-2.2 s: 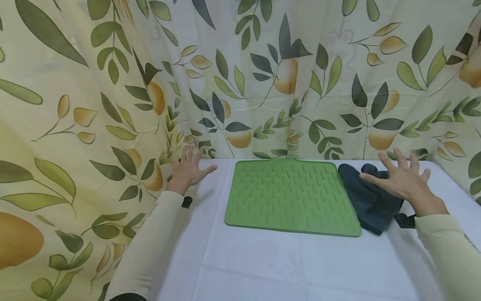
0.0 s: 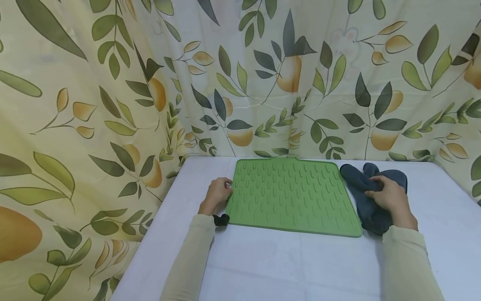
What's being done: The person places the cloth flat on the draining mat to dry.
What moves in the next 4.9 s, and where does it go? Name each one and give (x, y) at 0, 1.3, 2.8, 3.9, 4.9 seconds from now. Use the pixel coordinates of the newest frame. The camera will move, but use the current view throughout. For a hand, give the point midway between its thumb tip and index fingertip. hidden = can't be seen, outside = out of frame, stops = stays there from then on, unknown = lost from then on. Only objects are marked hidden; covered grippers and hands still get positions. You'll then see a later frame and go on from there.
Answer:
dark grey cloth with yellow underside: (374, 197) (362, 166) (301, 175) (287, 192) (291, 195)
right hand: (379, 185) (370, 156) (306, 172) (291, 188) (304, 181)

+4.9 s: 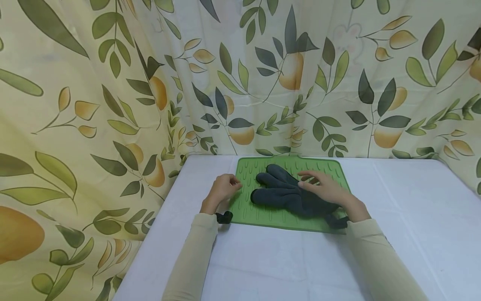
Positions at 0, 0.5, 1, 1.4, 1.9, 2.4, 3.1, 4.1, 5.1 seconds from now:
left hand: (249, 185) (264, 199) (260, 190) (258, 182) (255, 199) (260, 199) (249, 192) (251, 182) (269, 174)
right hand: (306, 180) (324, 193) (329, 192) (332, 190) (338, 190) (337, 197) (336, 197) (329, 186) (306, 176)

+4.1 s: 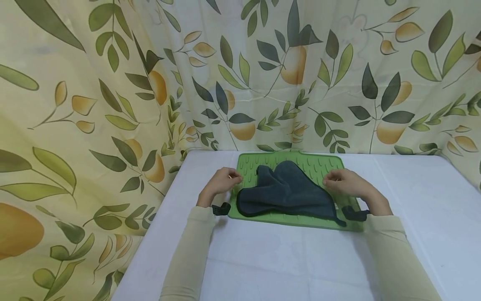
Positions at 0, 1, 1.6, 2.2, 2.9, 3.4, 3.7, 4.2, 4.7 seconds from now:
dark grey cloth with yellow underside: (287, 193) (286, 192) (289, 190) (290, 191) (290, 186) stops
left hand: (252, 179) (270, 170) (269, 173) (265, 175) (264, 156) (265, 168) (264, 161) (262, 155) (259, 168)
right hand: (330, 183) (308, 172) (318, 166) (324, 168) (333, 161) (334, 170) (334, 165) (333, 161) (336, 173)

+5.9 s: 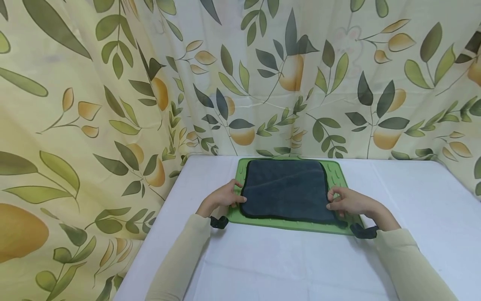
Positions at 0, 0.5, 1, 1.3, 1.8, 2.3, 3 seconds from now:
left hand: (253, 193) (254, 198) (253, 199) (253, 204) (256, 200) (256, 202) (256, 198)
right hand: (335, 204) (340, 198) (344, 199) (344, 207) (339, 199) (339, 205) (338, 204)

